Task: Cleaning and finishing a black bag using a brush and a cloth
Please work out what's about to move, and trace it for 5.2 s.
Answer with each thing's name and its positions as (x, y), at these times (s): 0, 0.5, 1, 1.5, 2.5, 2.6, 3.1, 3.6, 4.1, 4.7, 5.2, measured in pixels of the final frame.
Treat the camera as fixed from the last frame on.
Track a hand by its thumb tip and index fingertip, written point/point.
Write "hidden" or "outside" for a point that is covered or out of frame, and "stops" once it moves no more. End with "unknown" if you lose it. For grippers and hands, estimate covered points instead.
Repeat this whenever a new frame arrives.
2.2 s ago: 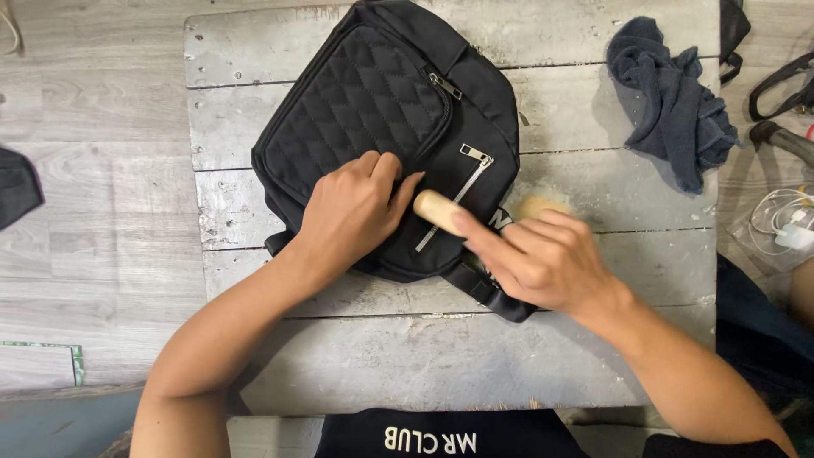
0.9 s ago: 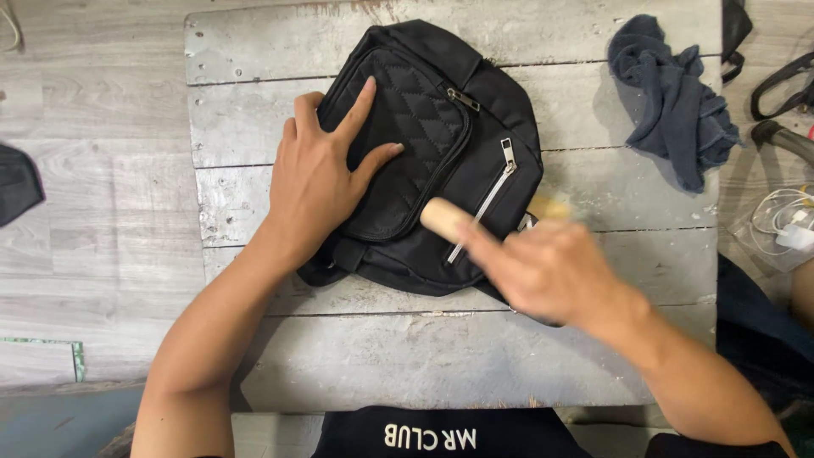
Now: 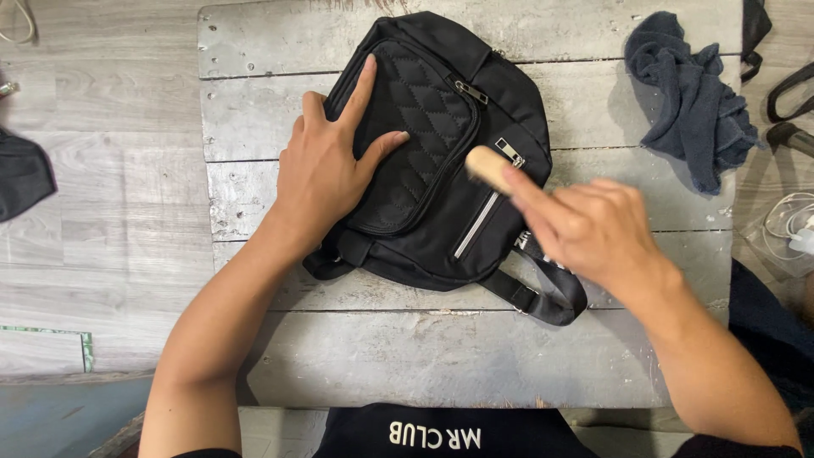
black quilted backpack: (430, 150) (430, 150) (429, 151) (425, 149) (426, 150) (424, 150) (425, 147) (423, 149) (415, 147) (409, 148) (408, 148)
wooden brush: (505, 181) (461, 248) (486, 210) (527, 154) (506, 173) (494, 183) (445, 261) (489, 187) (459, 227) (527, 154) (458, 253)
left hand: (402, 133)/(370, 61) (402, 134)/(370, 62) (400, 134)/(372, 61) (399, 134)/(370, 61) (399, 135)/(370, 61) (398, 132)/(370, 61) (398, 130)/(370, 59) (397, 130)/(365, 59) (386, 121)/(355, 53) (380, 120)/(353, 47) (380, 117)/(352, 47)
right hand: (522, 197)/(504, 166) (484, 264)/(452, 243) (507, 221)/(482, 195) (542, 172)/(523, 142) (534, 183)/(510, 167) (513, 199)/(495, 169) (485, 265)/(440, 256) (520, 199)/(494, 179) (486, 238)/(453, 217) (552, 170)/(529, 150) (505, 256)/(450, 243)

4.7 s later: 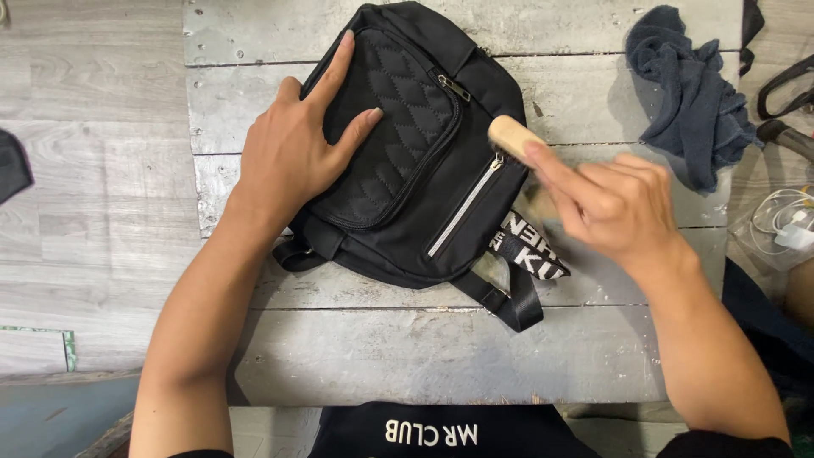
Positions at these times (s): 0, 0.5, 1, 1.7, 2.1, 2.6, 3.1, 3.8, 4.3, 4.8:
wooden brush: (528, 150) (457, 252) (467, 232) (459, 228) (494, 161) (470, 198) (491, 180) (431, 262) (433, 253) (462, 242)
right hand: (553, 167)/(531, 147) (505, 255)/(449, 242) (504, 233)/(469, 221) (492, 235)/(461, 224) (518, 170)/(494, 145) (496, 212)/(473, 191) (511, 196)/(486, 173) (464, 267)/(431, 256) (466, 250)/(434, 245) (492, 254)/(459, 242)

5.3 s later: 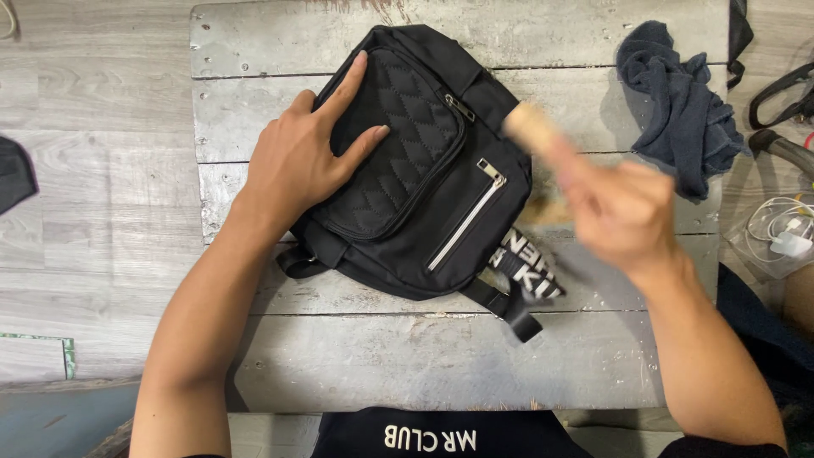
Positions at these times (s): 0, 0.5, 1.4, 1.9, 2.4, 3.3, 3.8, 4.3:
black quilted backpack: (410, 159) (406, 174) (405, 174) (404, 175) (406, 175) (404, 175) (405, 174) (428, 113)
wooden brush: (542, 140) (519, 149) (516, 147) (530, 138) (534, 147) (507, 173) (510, 163) (499, 208)
left hand: (383, 132)/(362, 55) (385, 140)/(373, 65) (385, 140)/(373, 64) (385, 140)/(373, 66) (386, 138)/(374, 63) (383, 138)/(371, 63) (384, 137)/(370, 63) (328, 98)/(299, 41)
right hand: (578, 162)/(556, 144) (537, 171)/(531, 143) (545, 161)/(526, 141) (547, 158)/(539, 129) (548, 166)/(537, 145) (524, 188)/(509, 167) (528, 181)/(513, 156) (528, 236)/(514, 214)

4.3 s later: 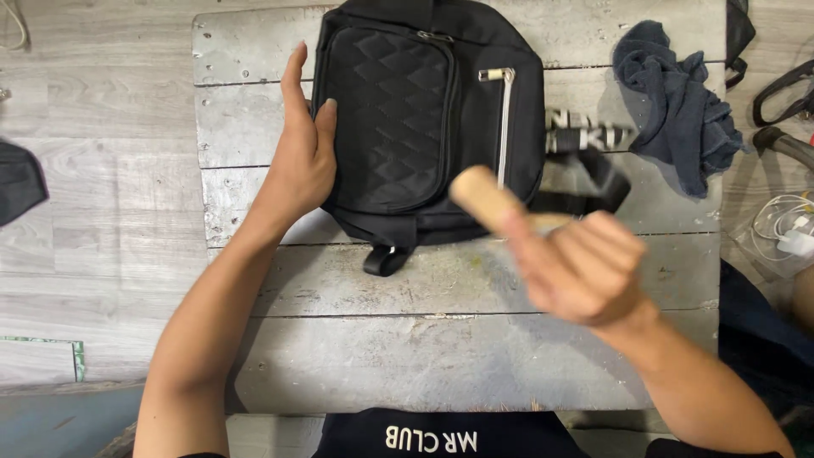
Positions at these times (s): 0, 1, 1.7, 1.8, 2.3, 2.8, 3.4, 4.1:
black quilted backpack: (426, 117) (402, 110) (410, 112) (414, 112) (425, 128) (436, 140) (440, 137) (415, 99)
wooden brush: (496, 210) (466, 198) (455, 217) (485, 174) (494, 174) (496, 169) (506, 163) (445, 219)
left hand: (328, 104)/(299, 49) (307, 133)/(318, 61) (369, 130)/(323, 66) (373, 134)/(326, 68) (386, 157)/(340, 67) (399, 166)/(357, 79) (398, 160)/(356, 75) (362, 144)/(340, 110)
right hand: (525, 237)/(511, 216) (490, 213)/(468, 191) (488, 228)/(455, 211) (511, 187)/(486, 167) (512, 192)/(498, 164) (511, 191)/(494, 158) (531, 180)/(512, 151) (472, 239)/(444, 219)

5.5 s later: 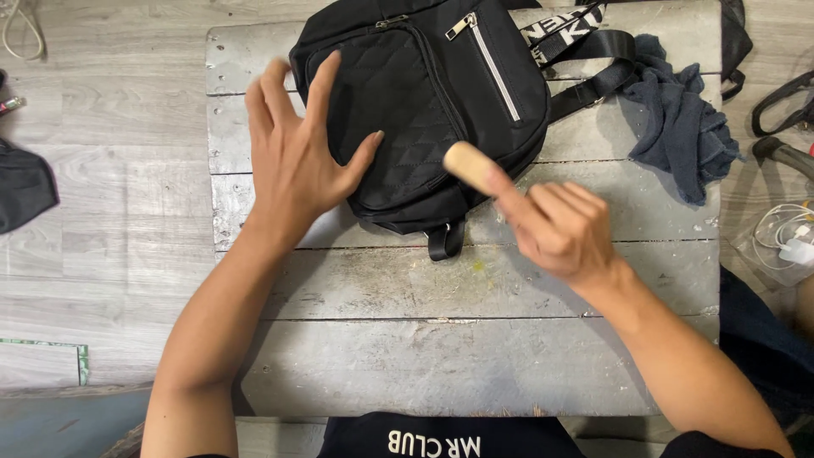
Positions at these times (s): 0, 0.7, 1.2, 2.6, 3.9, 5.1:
black quilted backpack: (422, 104) (436, 126) (453, 149) (470, 158) (472, 158) (475, 168)
wooden brush: (483, 177) (481, 184) (465, 220) (413, 224) (433, 258) (499, 205)
left hand: (379, 130)/(332, 57) (386, 135)/(339, 80) (397, 168)/(345, 159) (380, 154)/(356, 167) (386, 154)/(355, 169) (390, 155)/(382, 136)
right hand: (498, 199)/(497, 174) (499, 207)/(495, 179) (493, 247)/(474, 239) (433, 245)/(403, 217) (456, 278)/(431, 246) (518, 221)/(501, 179)

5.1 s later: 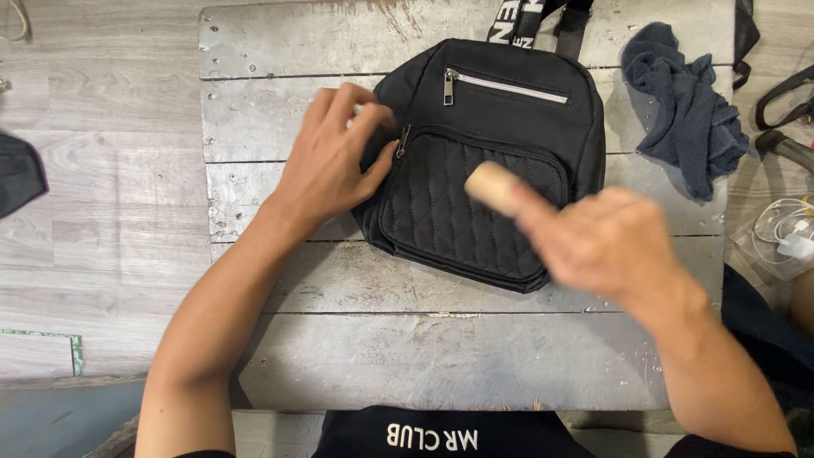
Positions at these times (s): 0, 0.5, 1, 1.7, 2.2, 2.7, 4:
black quilted backpack: (483, 159) (487, 158) (487, 158) (460, 149) (428, 165) (429, 168) (437, 191)
wooden brush: (507, 198) (516, 192) (471, 263) (466, 269) (597, 93) (577, 99) (577, 99)
dark blue cloth: (683, 111) (683, 111) (683, 111) (683, 111) (683, 111) (683, 78) (506, 145)
left hand: (395, 144)/(386, 124) (425, 168)/(448, 140) (422, 170)/(445, 141) (391, 150)/(417, 133) (397, 154)/(369, 138) (387, 168)/(353, 187) (397, 158)/(435, 111)
right hand: (528, 215)/(512, 171) (522, 218)/(521, 161) (499, 280)/(468, 252) (492, 285)/(463, 259) (586, 118)/(611, 77) (682, 84)/(696, 53) (503, 115)/(489, 114)

